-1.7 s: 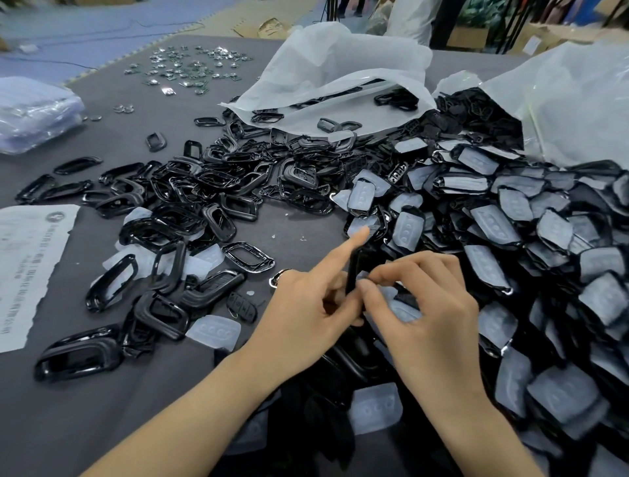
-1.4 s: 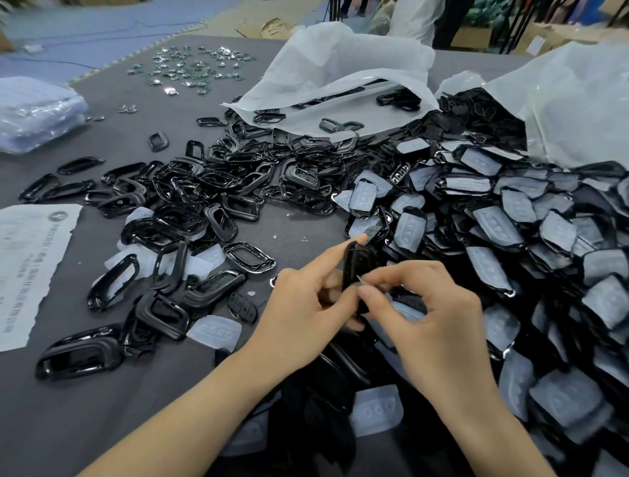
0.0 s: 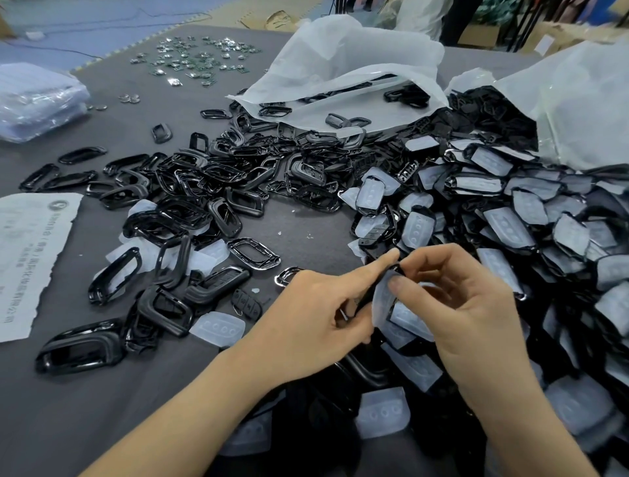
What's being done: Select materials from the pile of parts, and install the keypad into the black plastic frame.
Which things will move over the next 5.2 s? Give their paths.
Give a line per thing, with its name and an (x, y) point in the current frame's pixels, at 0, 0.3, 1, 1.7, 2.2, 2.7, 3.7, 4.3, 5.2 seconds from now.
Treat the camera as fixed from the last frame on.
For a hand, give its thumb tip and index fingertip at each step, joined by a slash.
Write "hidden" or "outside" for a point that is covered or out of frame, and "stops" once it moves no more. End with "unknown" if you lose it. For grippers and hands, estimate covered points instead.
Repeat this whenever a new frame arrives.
black plastic key fob frame with buttons: (371, 292) (384, 299) (392, 311) (386, 302) (395, 302) (391, 303) (374, 293) (374, 284) (393, 284)
translucent gray keypad: (383, 298) (389, 309) (393, 309) (386, 300) (395, 300) (392, 301) (374, 292) (379, 284) hidden
left hand: (378, 303)/(401, 241) (388, 307)/(404, 224) (389, 305)/(406, 227) (372, 284)/(392, 227) (381, 289)/(404, 237) (382, 296)/(408, 254) (353, 265)/(368, 250) (369, 274)/(381, 268) (382, 294)/(406, 269)
right hand: (386, 282)/(398, 271) (401, 296)/(388, 283) (398, 294)/(382, 294) (401, 282)/(387, 284) (403, 280)/(396, 291) (390, 272)/(397, 296) (389, 281)/(378, 305) (394, 271)/(385, 297) (430, 269)/(403, 272)

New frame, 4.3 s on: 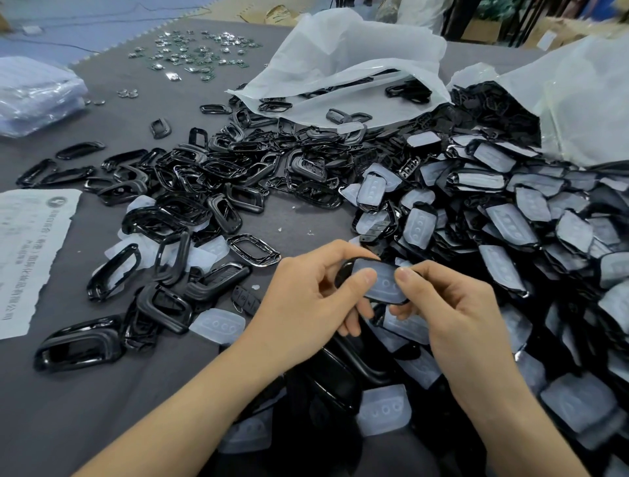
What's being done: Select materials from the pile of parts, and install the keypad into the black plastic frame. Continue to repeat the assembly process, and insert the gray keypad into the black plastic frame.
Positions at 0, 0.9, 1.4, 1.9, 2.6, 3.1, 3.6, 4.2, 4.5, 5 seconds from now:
black plastic key fob frame with buttons: (374, 280) (393, 280) (392, 274) (391, 270) (379, 263) (407, 283) (447, 232) (535, 214) stops
translucent gray keypad: (379, 280) hidden hidden hidden hidden hidden (450, 233) (535, 214) stops
left hand: (369, 270)/(381, 264) (383, 290)/(407, 265) (377, 274)/(403, 267) (370, 263)/(403, 260) (355, 260)/(378, 245) (380, 296)/(411, 266) (421, 240)/(450, 208) (489, 207)/(535, 166) (323, 205)/(323, 184) (311, 185)/(347, 159)
right hand: (395, 267)/(386, 294) (432, 264)/(404, 268) (427, 262)/(406, 270) (430, 260)/(410, 265) (416, 270)/(402, 274) (488, 241)/(487, 238) outside (515, 297)/(505, 319) (490, 297)/(479, 323) (493, 289)/(480, 310)

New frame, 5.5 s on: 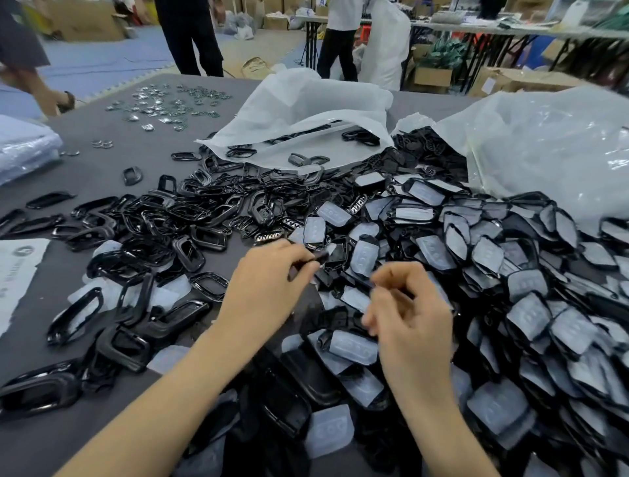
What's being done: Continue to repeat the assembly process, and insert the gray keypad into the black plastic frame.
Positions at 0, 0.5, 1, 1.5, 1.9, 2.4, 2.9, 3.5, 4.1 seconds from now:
black plastic key fob frame: (307, 263) (287, 295) (308, 283) (316, 285) (298, 291) (295, 293) (309, 281) (320, 294) (335, 296)
small black button panel: hidden hidden (340, 283) (348, 283) (372, 290) (310, 320) (338, 281) (324, 298) (335, 294)
left hand: (317, 260)/(314, 260) (287, 294)/(317, 251) (311, 298)/(291, 220) (313, 285)/(320, 256) (295, 289)/(317, 286) (303, 269)/(307, 245) (302, 266)/(324, 250) (319, 310)/(326, 257) (336, 317)/(350, 281)
right hand: (372, 290)/(363, 289) (371, 283)/(355, 260) (348, 291)/(343, 281) (352, 290)/(350, 268) (362, 291)/(358, 285) (314, 318)/(309, 320) (340, 296)/(332, 289) (332, 302)/(329, 299) (342, 294)/(344, 297)

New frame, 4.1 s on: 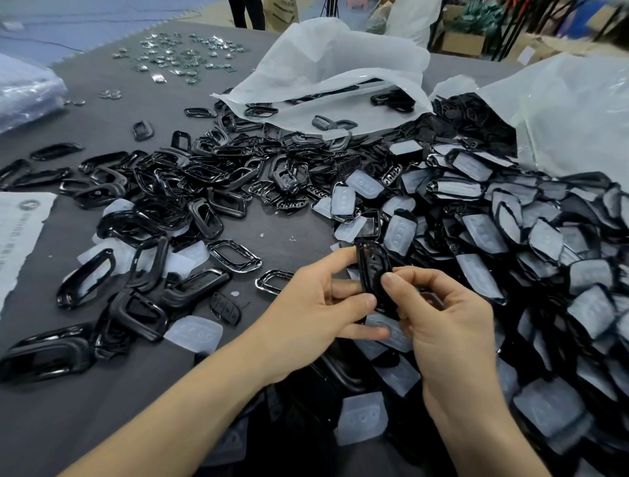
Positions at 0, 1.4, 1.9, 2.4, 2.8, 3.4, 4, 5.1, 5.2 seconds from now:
black plastic key fob frame: (375, 275) (260, 214) (281, 225) (325, 255) (328, 257) (343, 265) (356, 266) (367, 266) (368, 270)
small black button panel: (375, 273) (261, 214) (282, 225) (326, 255) (329, 257) hidden hidden hidden hidden
translucent gray keypad: hidden hidden hidden (382, 247) (380, 253) (356, 273) (361, 273) (369, 269) (368, 270)
left hand: (373, 298)/(395, 260) (255, 207)/(263, 199) (278, 217)/(287, 216) (325, 245)/(340, 226) (328, 248)/(346, 228) (348, 259)/(362, 235) (356, 273)/(374, 230) (361, 282)/(385, 231) (358, 284)/(378, 221)
right hand: (383, 274)/(386, 277) (329, 328)/(330, 312) (309, 302)/(303, 303) (384, 244)/(394, 226) (383, 240)/(380, 244) (354, 259)/(356, 254) (357, 256)/(363, 258) (361, 253)/(352, 250) (357, 250)/(351, 255)

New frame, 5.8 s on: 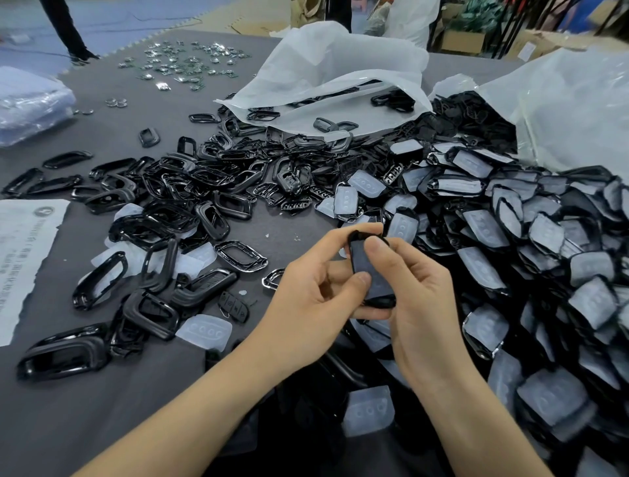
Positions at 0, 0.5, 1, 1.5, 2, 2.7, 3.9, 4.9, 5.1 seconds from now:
black plastic key fob frame: (371, 269) (371, 273) (363, 257) (357, 259) (360, 256) (355, 259) (361, 258) (369, 257) (361, 261)
translucent gray keypad: (371, 269) (371, 273) (363, 258) (356, 260) (359, 256) (353, 259) (360, 258) (370, 258) (383, 255)
left hand: (366, 276)/(386, 231) (365, 276)/(385, 215) (354, 251)/(354, 239) (342, 240)/(353, 253) (355, 252)/(361, 237) (338, 243)/(349, 247) (350, 259)/(356, 239) (376, 284)/(384, 226) (359, 267)/(378, 242)
right hand: (365, 240)/(347, 255) (362, 245)/(357, 269) (375, 244)/(372, 261) (368, 247)/(364, 260) (376, 244)/(368, 263) (370, 246)/(363, 264) (374, 245)/(369, 245) (386, 244)/(378, 244) (389, 234)/(379, 243)

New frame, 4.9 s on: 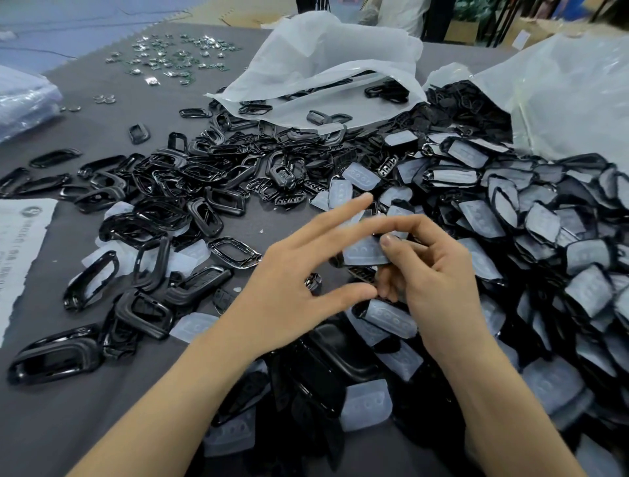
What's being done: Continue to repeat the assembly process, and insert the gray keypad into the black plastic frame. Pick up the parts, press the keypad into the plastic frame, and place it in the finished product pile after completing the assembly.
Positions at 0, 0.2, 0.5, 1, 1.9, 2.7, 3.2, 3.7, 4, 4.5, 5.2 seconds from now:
black plastic key fob frame: (364, 251) (355, 255) (356, 240) (357, 250) (360, 247) hidden hidden hidden hidden hidden hidden
translucent gray keypad: (365, 252) (378, 248) hidden hidden hidden hidden hidden hidden hidden hidden hidden
black plastic key fob frame: hidden hidden hidden hidden hidden hidden hidden hidden hidden (295, 215) (343, 233)
small black button panel: hidden hidden hidden hidden hidden hidden hidden hidden hidden (333, 215) (359, 235)
left hand: (371, 278)/(379, 218) (354, 261)/(373, 235) (343, 247)/(362, 227) (340, 248)/(366, 238) (349, 257)/(359, 224) (253, 254)/(270, 224) (235, 225)/(254, 193) (241, 239)/(275, 205) (248, 235)/(281, 207) (274, 220)/(282, 194) (328, 234)/(342, 216)
right hand: (381, 237)/(373, 237) (384, 226)/(373, 236) (390, 231)/(375, 226) (385, 235)/(360, 240) (384, 251)/(390, 249) (557, 204)/(569, 211) (297, 230)/(287, 203) (305, 192)/(298, 181) (288, 211)/(291, 204) (332, 219)/(322, 206) (365, 241)/(367, 230)

